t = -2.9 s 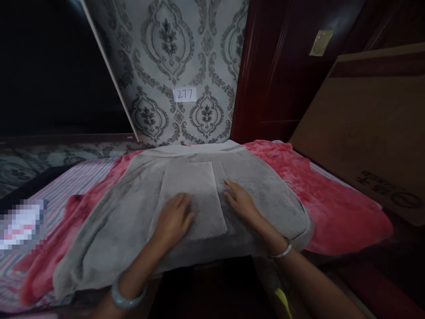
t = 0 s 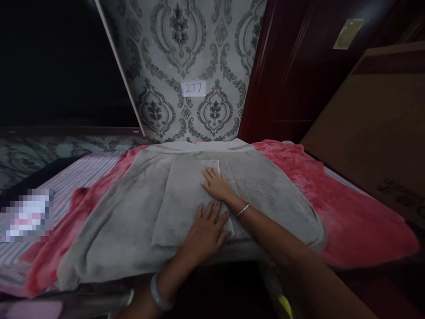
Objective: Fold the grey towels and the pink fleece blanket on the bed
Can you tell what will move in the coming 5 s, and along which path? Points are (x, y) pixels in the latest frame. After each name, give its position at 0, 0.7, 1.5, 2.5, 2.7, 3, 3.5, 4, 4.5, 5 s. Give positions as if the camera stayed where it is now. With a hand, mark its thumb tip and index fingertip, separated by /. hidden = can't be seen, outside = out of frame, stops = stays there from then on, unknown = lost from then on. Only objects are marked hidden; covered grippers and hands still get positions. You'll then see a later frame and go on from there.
left hand: (227, 233)/(229, 214) (161, 238)/(165, 209) (194, 179)/(195, 170) (197, 178)/(196, 169) (198, 178)/(196, 169) (197, 179)/(197, 172) (185, 198)/(183, 184) (175, 233)/(175, 206) (157, 243)/(171, 226) (170, 244)/(176, 230)
right hand: (201, 181)/(202, 169) (202, 183)/(202, 172) (196, 180)/(195, 170) (210, 193)/(211, 179) (222, 196)/(221, 183) (197, 237)/(196, 212) (224, 240)/(214, 217) (227, 227)/(218, 213) (230, 237)/(217, 222) (227, 231)/(218, 220)

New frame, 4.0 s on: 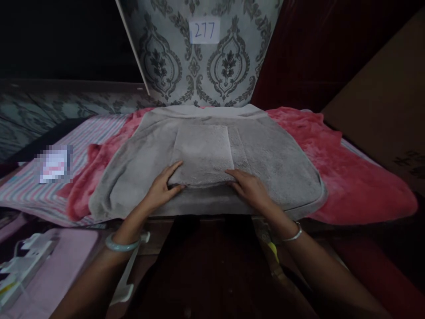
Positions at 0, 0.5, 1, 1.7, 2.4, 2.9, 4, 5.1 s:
left hand: (182, 183)/(181, 162) (166, 191)/(178, 179) (178, 192)/(183, 182) (175, 189)/(188, 183) (191, 186)/(207, 176) (198, 184)/(212, 177) (204, 187)/(213, 179) (208, 189)/(220, 180)
right hand: (230, 183)/(222, 171) (232, 191)/(221, 178) (230, 185)/(222, 177) (240, 189)/(220, 176) (239, 186)/(219, 167) (233, 185)/(216, 171) (216, 132)/(217, 126) (214, 126)/(215, 127)

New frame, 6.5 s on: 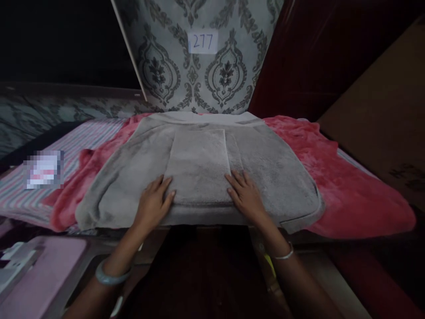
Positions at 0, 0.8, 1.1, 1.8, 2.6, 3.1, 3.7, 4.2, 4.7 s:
left hand: (175, 191)/(172, 177) (168, 193)/(166, 178) (164, 199)/(168, 180) (160, 201)/(170, 187) (177, 145)/(173, 152) (173, 145)/(170, 147) (200, 144)/(197, 136) (185, 140)/(180, 134) (189, 153)/(184, 142)
right hand: (227, 188)/(224, 175) (240, 197)/(234, 183) (243, 200)/(235, 184) (246, 203)/(233, 186) (231, 153)/(234, 154) (233, 151)/(234, 148) (207, 143)/(212, 135) stops

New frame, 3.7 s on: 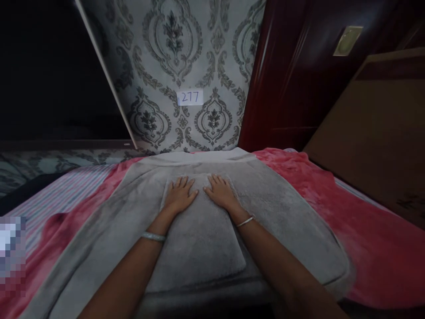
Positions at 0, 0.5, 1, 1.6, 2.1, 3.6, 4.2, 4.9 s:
folded grey towel: (199, 225) (199, 225) (199, 225) (199, 225) (199, 225) (200, 232) (204, 242) (203, 235)
left hand: (196, 191)/(193, 180) (181, 187)/(175, 179) (185, 203)/(180, 189) (196, 250)/(195, 221) (173, 291)/(178, 249) (144, 279)/(171, 255) (150, 244)/(158, 222) (166, 176)/(164, 174)
right hand: (205, 188)/(209, 177) (205, 188)/(209, 177) (207, 188)/(210, 178) (208, 230)/(209, 207) (246, 256)/(236, 234) (263, 265)/(238, 248) (261, 231)/(248, 221) (237, 167)/(237, 160)

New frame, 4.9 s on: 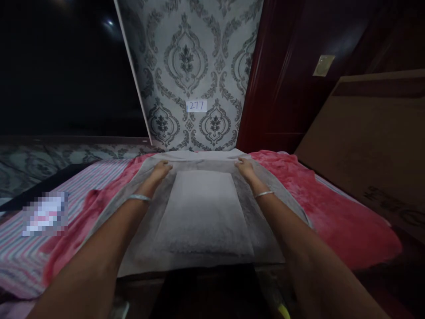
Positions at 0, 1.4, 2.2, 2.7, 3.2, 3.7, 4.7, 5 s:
left hand: (176, 164)/(174, 163) (201, 177)/(200, 173) (202, 201)/(203, 189) (179, 204)/(178, 193) (174, 212)/(171, 198) (173, 215)/(170, 199) (207, 208)/(211, 197) (213, 187)/(214, 178)
right hand: (232, 160)/(232, 156) (209, 177)/(210, 173) (207, 200)/(207, 188) (239, 208)/(238, 198) (237, 218)/(237, 202) (239, 219)/(235, 204) (211, 226)/(207, 210) (211, 226)/(207, 210)

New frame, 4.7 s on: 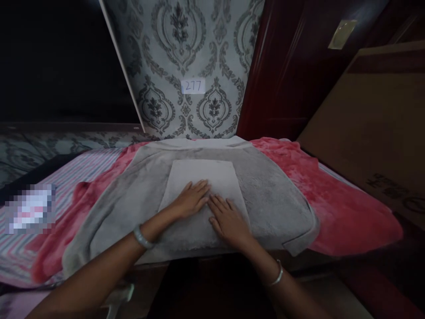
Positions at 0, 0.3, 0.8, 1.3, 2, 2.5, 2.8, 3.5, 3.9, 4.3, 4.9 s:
folded grey towel: (203, 200) (203, 200) (203, 200) (202, 198) (206, 196) (210, 194) (210, 197) (207, 198) (214, 194) (212, 196) (205, 191)
left hand: (205, 199)/(210, 188) (212, 178)/(212, 168) (203, 162)/(204, 164) (207, 160)/(203, 161) (206, 158)/(203, 159) (211, 143)/(204, 144) (216, 135)/(205, 134) (200, 132)/(193, 133) (179, 165)/(172, 170) (180, 175)/(175, 171) (168, 178)/(167, 172)
right hand: (210, 218)/(206, 201) (210, 218)/(205, 202) (209, 218)/(205, 201) (210, 219)/(205, 201) (234, 223)/(232, 204) (241, 228)/(240, 216) (250, 240)/(239, 227) (234, 233)/(234, 232) unknown

